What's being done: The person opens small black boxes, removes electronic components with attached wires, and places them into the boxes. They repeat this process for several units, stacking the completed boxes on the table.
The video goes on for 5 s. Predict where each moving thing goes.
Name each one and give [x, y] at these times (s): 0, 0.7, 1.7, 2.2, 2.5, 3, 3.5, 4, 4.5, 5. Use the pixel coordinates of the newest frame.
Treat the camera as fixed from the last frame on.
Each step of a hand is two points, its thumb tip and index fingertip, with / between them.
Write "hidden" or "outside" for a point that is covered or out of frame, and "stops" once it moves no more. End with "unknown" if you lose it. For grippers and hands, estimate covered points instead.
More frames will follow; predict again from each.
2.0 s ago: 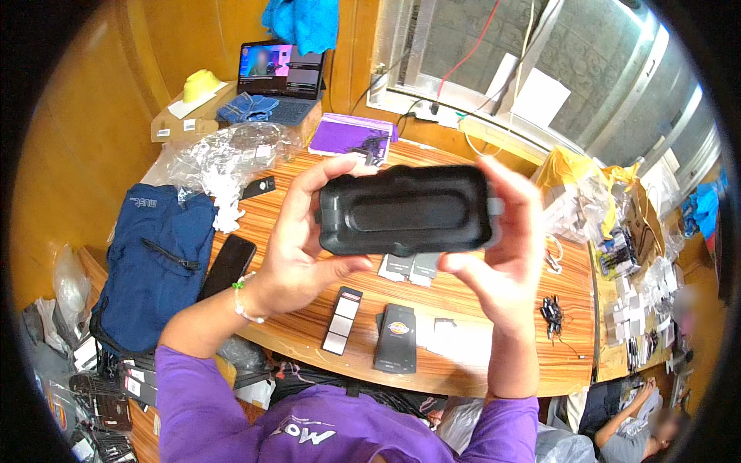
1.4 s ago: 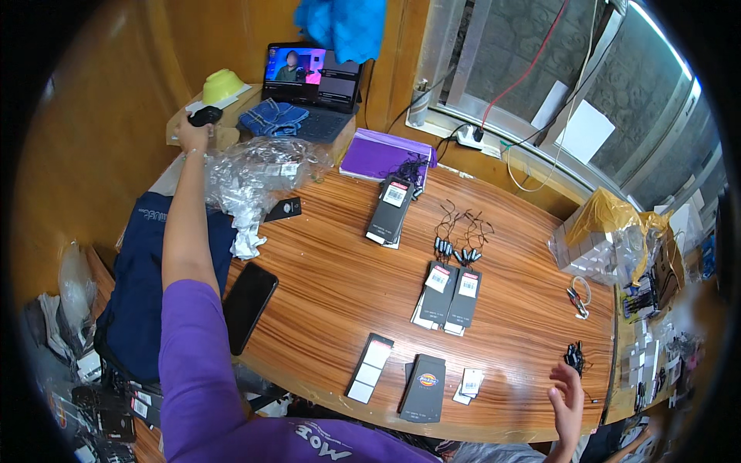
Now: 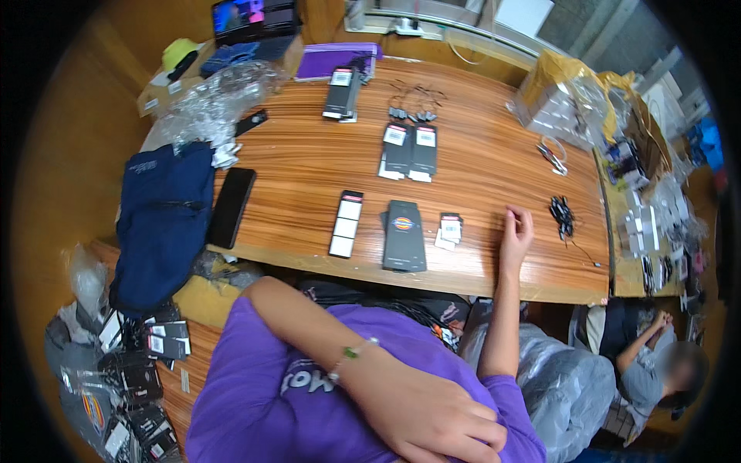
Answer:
small barcode tag: hidden hidden [197, 105] [307, 172] stops
black Dickies hang tag: [403, 235] [403, 235] [403, 235] [403, 235] [403, 235] [403, 235] [405, 227] [415, 229] [415, 223] [420, 236]
small barcode tag: [450, 227] [450, 227] [450, 227] [450, 227] [450, 227] [450, 227] [449, 222] [438, 226] [416, 211] [422, 224]
black string with plastic seal: [596, 264] [596, 264] [596, 264] [596, 264] [596, 264] [596, 264] [596, 264] [596, 264] [598, 264] [569, 251]
left hand: outside [209, 120]/[210, 116] [204, 118]/[197, 102] [309, 188]/[301, 150] [380, 223]/[387, 179] [400, 239]/[401, 204] [409, 228]/[408, 199] [412, 214]/[412, 204] [403, 204]/[405, 190] [410, 216]/[411, 204]
right hand: [511, 214]/[508, 212] [512, 217]/[508, 216] [503, 219]/[499, 218] [498, 220]/[494, 220] [492, 219]/[489, 217] [457, 224]/[459, 209] [452, 227]/[457, 213] [442, 224]/[451, 226] [601, 263]/[605, 257] [576, 243]/[573, 244]

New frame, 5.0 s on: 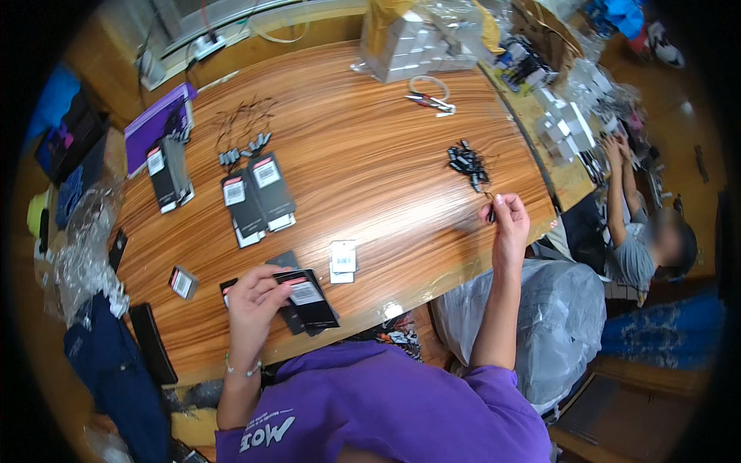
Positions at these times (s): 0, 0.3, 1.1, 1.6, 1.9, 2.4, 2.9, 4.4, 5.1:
black Dickies hang tag: [308, 300] [354, 299] [331, 294] [309, 257] [307, 260] [312, 256] [319, 250] [290, 223] [294, 292]
small barcode tag: [302, 289] [346, 298] [325, 289] [294, 259] [292, 261] [294, 258] hidden hidden [302, 281]
black string with plastic seal: [491, 213] [366, 252] [313, 258] [321, 256] [322, 289] [319, 290] [317, 288] [312, 286] [301, 240]
left hand: [286, 287]/[282, 270] [337, 291]/[343, 278] [320, 283]/[318, 272] [294, 258]/[288, 243] [295, 261]/[289, 244] [299, 263]/[295, 250] [306, 273]/[298, 267] [304, 279]/[310, 268] [238, 297]/[222, 265]
right hand: [497, 197]/[492, 199] [366, 229]/[369, 231] [369, 173]/[370, 154] [324, 256]/[322, 236] [315, 259]/[312, 241] [314, 254]/[312, 232] [313, 254]/[321, 233] [324, 246]/[321, 243] [370, 193]/[372, 179]

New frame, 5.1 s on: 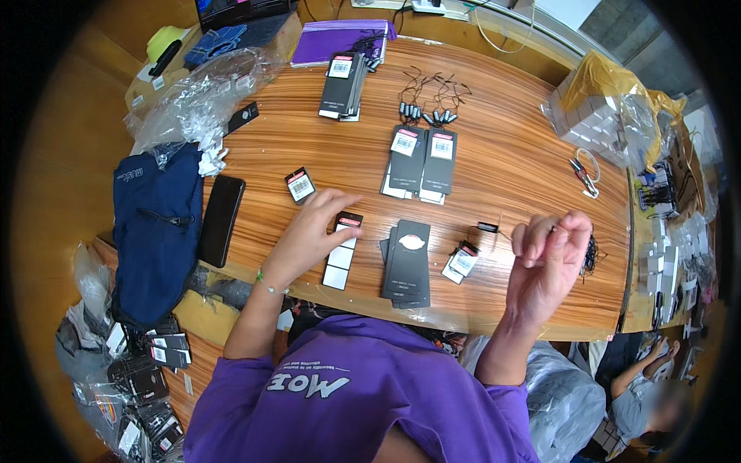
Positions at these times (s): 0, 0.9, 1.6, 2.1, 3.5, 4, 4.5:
black Dickies hang tag: [410, 260] hidden hidden hidden [414, 239] [422, 217] [416, 236]
small barcode tag: [463, 259] hidden hidden hidden hidden hidden [425, 241]
black string with plastic seal: [487, 227] [451, 256] [446, 259] [466, 254] [431, 231] [427, 221] [425, 224]
long black and white label: [342, 250] [420, 260] [438, 241] [418, 200] [433, 186] [442, 221] [432, 247]
left hand: [354, 233]/[358, 197] [433, 248]/[433, 229] [441, 248]/[445, 232] [443, 268]/[455, 261] [426, 239]/[433, 180] [423, 227]/[412, 182] [424, 228]/[406, 191]
right hand: [565, 230]/[568, 220] [455, 241]/[469, 218] [462, 244]/[471, 216] [479, 238]/[477, 238] [551, 216]/[542, 212] [474, 222]/[474, 214] [449, 234]/[459, 222]

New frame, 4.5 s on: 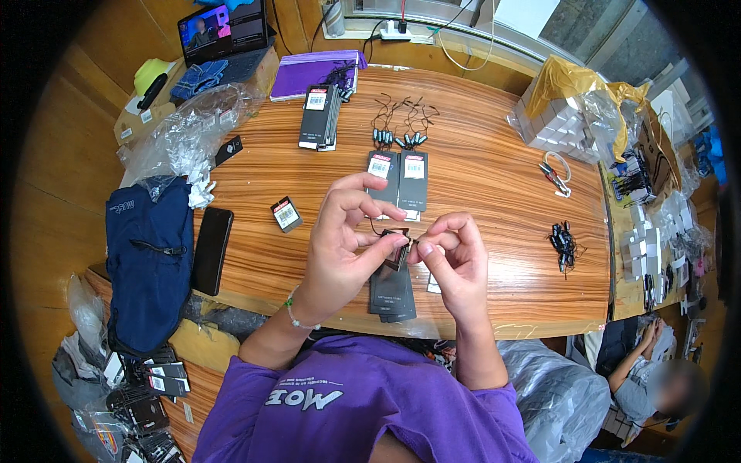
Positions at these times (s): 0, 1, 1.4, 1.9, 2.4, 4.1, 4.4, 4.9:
black Dickies hang tag: [396, 251] [397, 265] [396, 264] [404, 268] [410, 291] [384, 180] stops
small barcode tag: [401, 251] [401, 263] [399, 262] [401, 271] [402, 279] [382, 164] stops
black string with plastic seal: [401, 237] [413, 247] [413, 251] [420, 257] [416, 234] [391, 143] [383, 137] [383, 137]
black Dickies hang tag: [394, 292] [394, 292] [394, 292] [394, 292] [394, 292] [394, 292] [394, 292] [384, 279]
left hand: [401, 241]/[380, 208] [406, 245]/[391, 219] [407, 244]/[380, 217] [415, 249]/[380, 222] [411, 226]/[385, 199] [383, 230]/[380, 198] [389, 286]/[382, 243] [383, 274]/[377, 245]
right hand: [424, 245]/[432, 233] [419, 259]/[425, 243] [425, 252]/[431, 234] [428, 254]/[429, 237] [403, 241]/[393, 249] [411, 78]/[408, 84] [459, 225]/[455, 223] [448, 272]/[455, 259]

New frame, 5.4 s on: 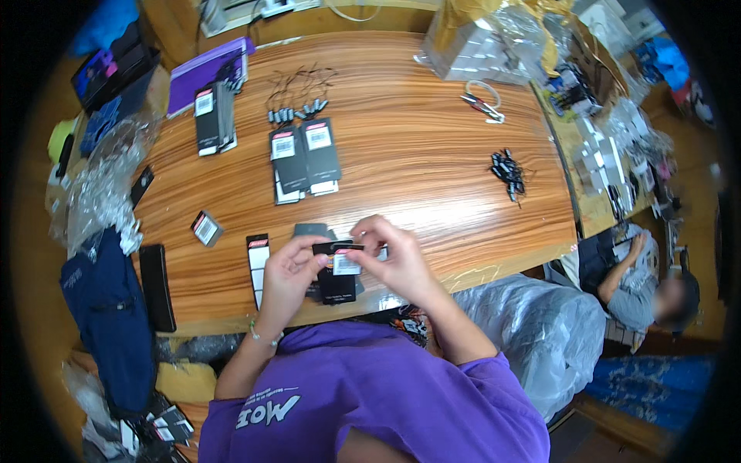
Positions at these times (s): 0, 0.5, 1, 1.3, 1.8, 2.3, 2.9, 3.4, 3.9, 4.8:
black Dickies hang tag: [336, 273] [348, 272] [347, 271] [359, 263] [373, 266] [365, 265] [322, 261] [328, 267] [332, 268] [327, 226]
small barcode tag: [346, 260] [348, 254] [346, 254] [361, 254] [365, 259] [357, 260] [315, 255] [317, 259] [321, 261] [300, 229]
black string with plastic seal: hidden hidden [522, 192] [477, 188] [375, 223] [375, 214] [360, 222] [361, 215] [359, 227] [356, 259]
left hand: [323, 257]/[325, 238] [333, 257]/[339, 238] [333, 256]/[339, 239] [350, 252]/[357, 239] [365, 250]/[372, 241] [355, 254]/[362, 246] [315, 249]/[322, 239] [321, 253]/[328, 243] [326, 252]/[332, 242] [319, 223]/[313, 205]
right hand: [352, 257]/[359, 239] [512, 194]/[517, 195] [526, 184]/[521, 187] [484, 194]/[481, 194] [386, 214]/[381, 212] [384, 204]/[377, 202] [436, 188]/[426, 175] [468, 185]/[462, 162] [482, 181]/[475, 171] [352, 226]/[354, 210]

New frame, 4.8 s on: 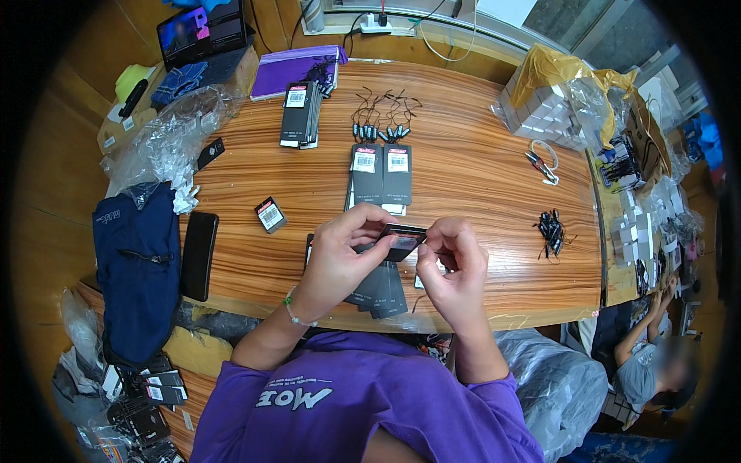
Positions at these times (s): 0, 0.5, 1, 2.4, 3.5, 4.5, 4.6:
black Dickies hang tag: [397, 243] [399, 245] [402, 238] [377, 199] [394, 240] [404, 267] [404, 267]
black string with plastic seal: [421, 278] [414, 277] [412, 274] [412, 254] [400, 235] [411, 253] [411, 253]
left hand: [394, 239]/[393, 221] [399, 244]/[398, 229] [398, 243]/[401, 226] [394, 249]/[408, 242] [402, 242]/[400, 226] [398, 257]/[406, 243] [398, 258]/[406, 243]
right hand: [424, 249]/[431, 235] [418, 243]/[425, 228] [416, 242]/[424, 220] [425, 234]/[422, 227] [491, 220]/[486, 205] [426, 251]/[428, 235] [424, 253]/[425, 238]

